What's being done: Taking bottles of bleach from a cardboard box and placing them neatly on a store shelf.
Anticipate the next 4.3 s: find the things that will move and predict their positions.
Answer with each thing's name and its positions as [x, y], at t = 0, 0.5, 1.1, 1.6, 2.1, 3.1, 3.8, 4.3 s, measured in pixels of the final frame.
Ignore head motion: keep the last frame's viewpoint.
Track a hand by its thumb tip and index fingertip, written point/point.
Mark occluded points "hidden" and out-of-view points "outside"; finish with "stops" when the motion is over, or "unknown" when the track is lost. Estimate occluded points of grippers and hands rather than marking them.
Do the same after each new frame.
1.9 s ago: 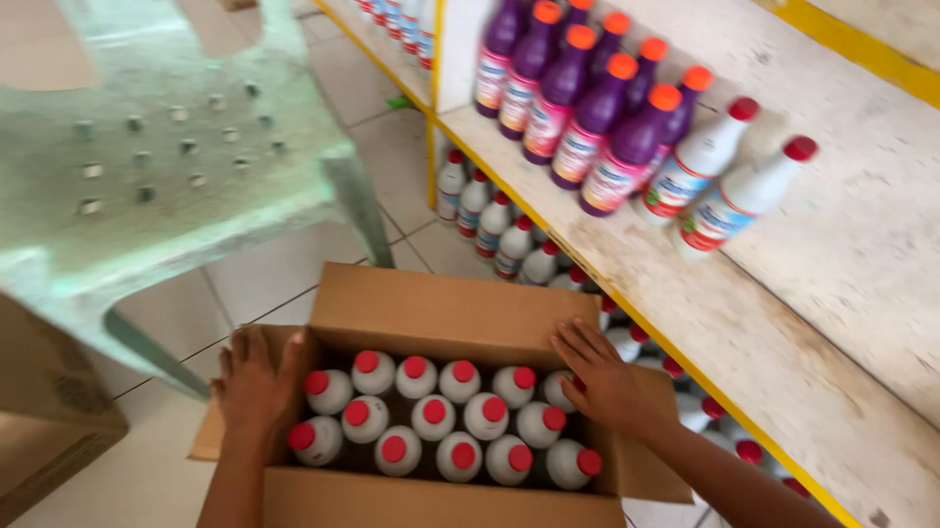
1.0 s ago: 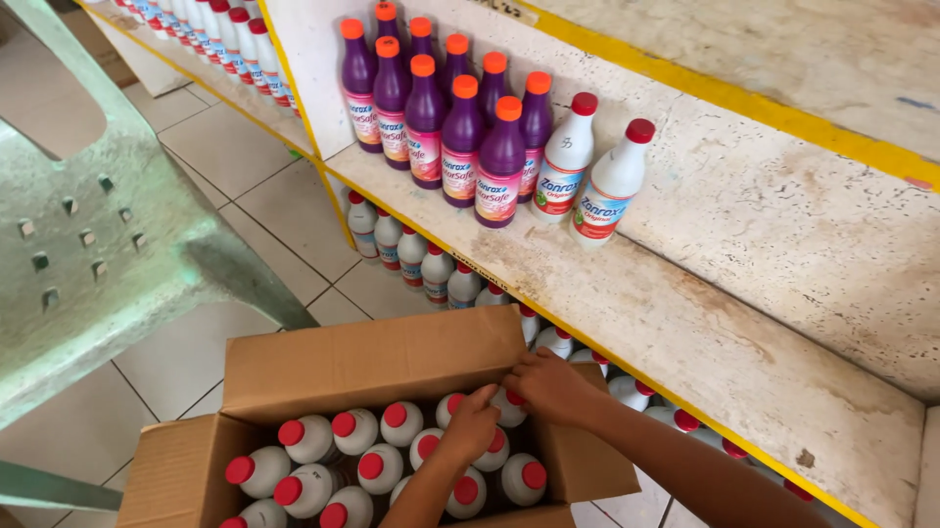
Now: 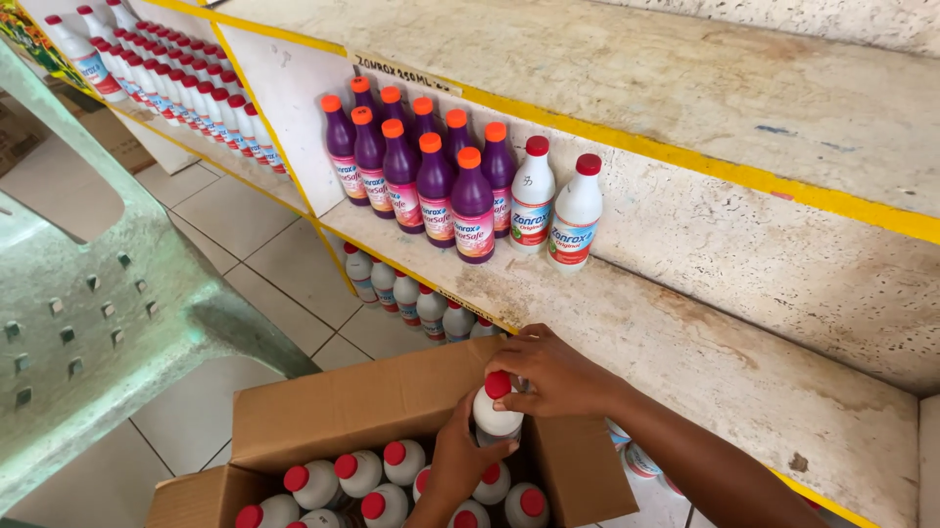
white bleach bottle with red cap: [498, 409] [486, 382] [610, 264] [628, 241] [621, 235] [624, 230] [629, 219] [612, 225]
left hand: [515, 446]/[484, 388] [501, 413]/[476, 356] [604, 294]/[581, 260] [602, 275]/[595, 251] [598, 272]/[592, 247] [592, 277]/[585, 245] [579, 283]/[572, 249] [483, 444]/[484, 430]
right hand: [499, 410]/[495, 380] [524, 426]/[498, 345] [600, 321]/[610, 272] [613, 284]/[633, 255] [606, 271]/[630, 239] [609, 271]/[639, 235] [609, 271]/[634, 247] [538, 419]/[531, 392]

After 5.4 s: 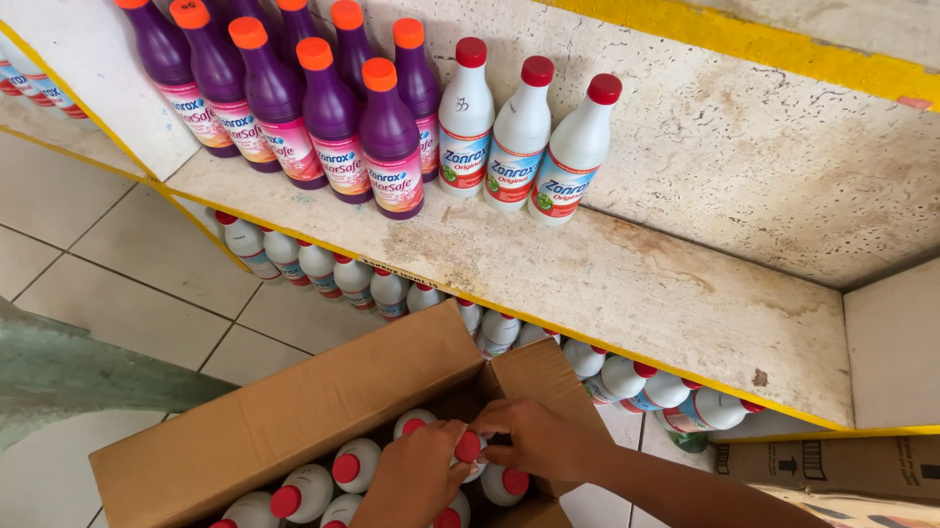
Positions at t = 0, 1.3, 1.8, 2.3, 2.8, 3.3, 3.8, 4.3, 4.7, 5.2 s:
white bleach bottle with red cap: [468, 453] [637, 223] [633, 188] [633, 182] [626, 180] [627, 181] [634, 177] stops
left hand: [476, 468]/[457, 448] [599, 278]/[585, 230] [607, 240]/[593, 201] [607, 238]/[599, 195] [598, 253]/[585, 215] [593, 250]/[587, 217] [550, 291]/[551, 265] [408, 456]/[412, 411] [417, 451]/[408, 423] [418, 450]/[411, 423]
right hand: [486, 461]/[471, 441] [622, 264]/[645, 203] [620, 214]/[649, 165] [617, 206]/[649, 155] [620, 236]/[632, 204] [624, 226]/[625, 210] [621, 252]/[630, 226] [460, 433]/[447, 405] [444, 450]/[435, 422] [440, 452]/[426, 417]

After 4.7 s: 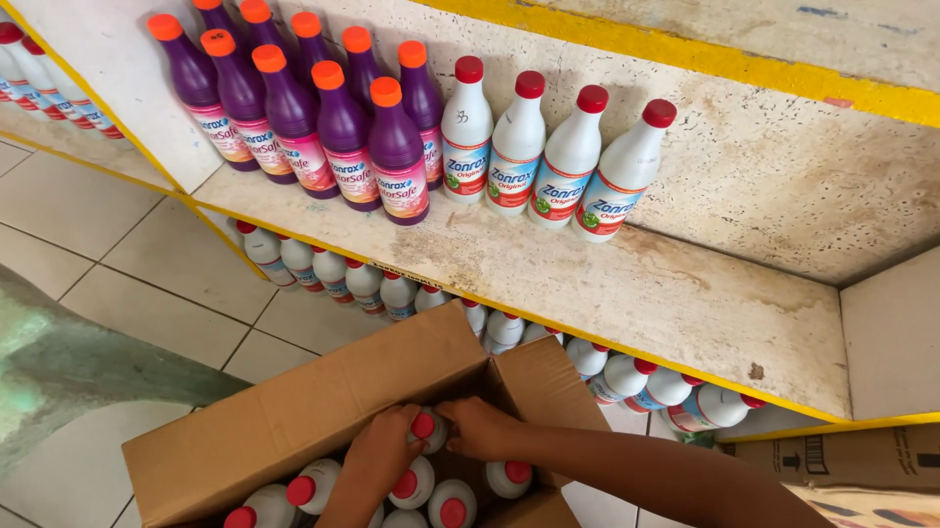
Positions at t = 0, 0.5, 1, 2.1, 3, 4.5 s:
white bleach bottle with red cap: [426, 430] [426, 432] [434, 425] [618, 302] [697, 221] [681, 207]
left hand: [424, 448]/[415, 421] [425, 448]/[418, 421] [433, 436]/[425, 401] [582, 289]/[561, 243] [654, 245]/[651, 205] [642, 257]/[636, 228]
right hand: [450, 448]/[442, 421] [446, 451]/[433, 416] [443, 450]/[428, 401] [593, 338]/[593, 266] [682, 213]/[702, 181] [656, 252]/[684, 210]

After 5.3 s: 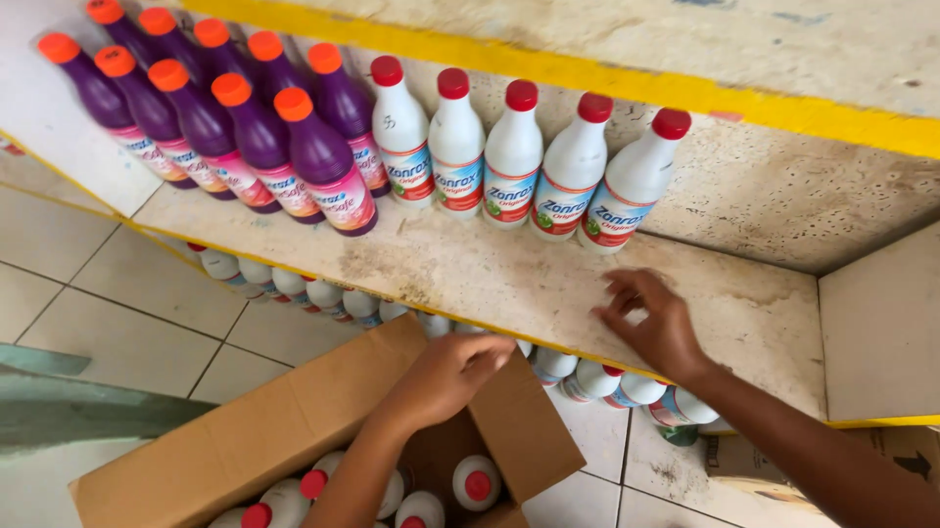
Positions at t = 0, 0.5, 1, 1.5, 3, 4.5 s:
white bleach bottle with red cap: [476, 483] [457, 480] [445, 471] [405, 443] [709, 233] [673, 217]
left hand: [504, 359]/[511, 347] [444, 487]/[446, 465] [446, 499]/[452, 452] [426, 482]/[435, 398] [704, 244]/[686, 204] [629, 264]/[627, 233]
right hand: [597, 314]/[608, 276] [488, 500]/[459, 473] [468, 483]/[453, 458] [433, 439]/[414, 397] [670, 272]/[694, 219] [655, 252]/[679, 217]

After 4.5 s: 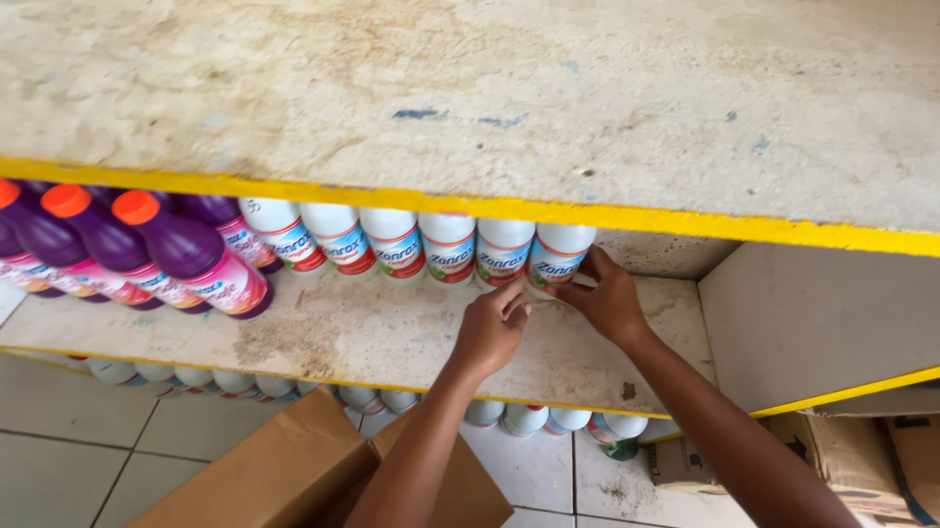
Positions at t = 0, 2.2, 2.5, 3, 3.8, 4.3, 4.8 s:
white bleach bottle with red cap: [558, 257] [557, 223] stops
white bleach bottle with red cap: hidden outside [319, 523] [337, 469] [611, 280] [619, 246] [604, 240]
left hand: [528, 305]/[522, 275] outside outside [306, 522]/[306, 443] [601, 311]/[583, 279] [610, 277]/[595, 247] [593, 289]/[588, 254]
right hand: [551, 289]/[568, 252] outside/[332, 521] outside/[312, 503] [367, 512]/[347, 461] [631, 329]/[630, 272] [639, 279]/[650, 232] [630, 266]/[638, 230]

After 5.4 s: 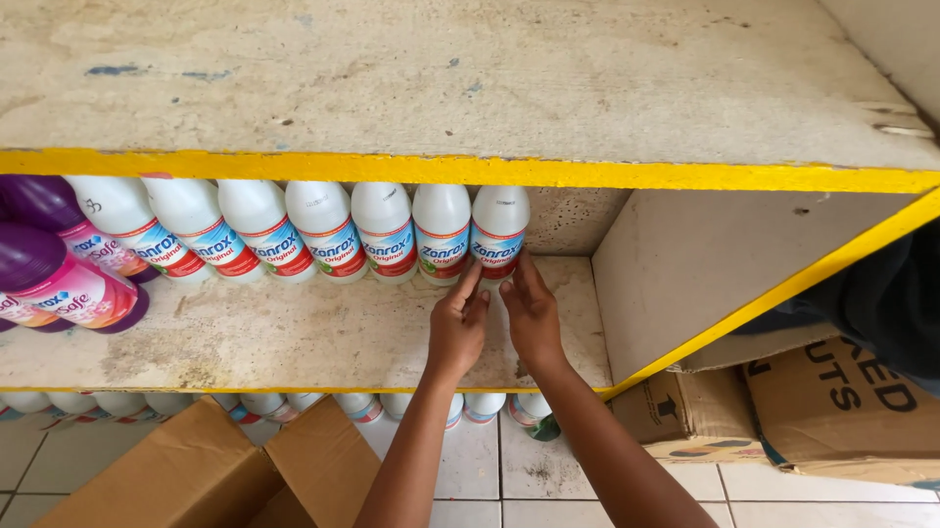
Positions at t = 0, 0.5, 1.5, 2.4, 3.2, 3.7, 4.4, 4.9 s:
white bleach bottle with red cap: outside outside outside outside outside outside [186, 522] [451, 376]
left hand: [487, 295]/[480, 259] [488, 294]/[473, 259] outside outside outside outside outside/[196, 496] [427, 403]/[431, 367]
right hand: [503, 285]/[519, 245] [509, 285]/[530, 243] outside outside outside outside [238, 515]/[240, 479] [472, 399]/[482, 364]

